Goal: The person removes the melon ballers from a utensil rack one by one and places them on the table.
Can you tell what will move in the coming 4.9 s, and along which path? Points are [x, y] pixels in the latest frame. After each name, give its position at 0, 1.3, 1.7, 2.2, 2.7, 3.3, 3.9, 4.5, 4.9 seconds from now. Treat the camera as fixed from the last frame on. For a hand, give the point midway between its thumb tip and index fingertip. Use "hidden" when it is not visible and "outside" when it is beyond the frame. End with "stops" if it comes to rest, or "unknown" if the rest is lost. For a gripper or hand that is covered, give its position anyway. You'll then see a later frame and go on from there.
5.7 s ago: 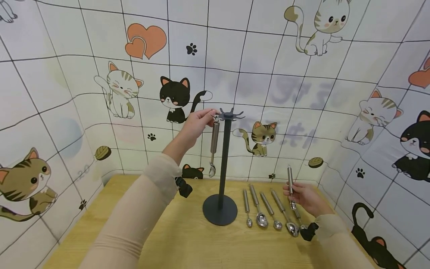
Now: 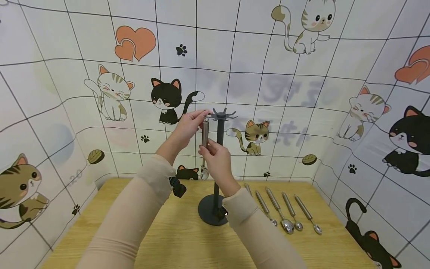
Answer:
large steel melon baller: [205, 145] [213, 168] [222, 172] [228, 177] [243, 180] [258, 180] [275, 186] [288, 189] [297, 192]
right hand: [204, 142] [210, 163] [219, 169] [226, 174] [241, 176] [256, 176] [273, 182] [286, 184] [296, 188]

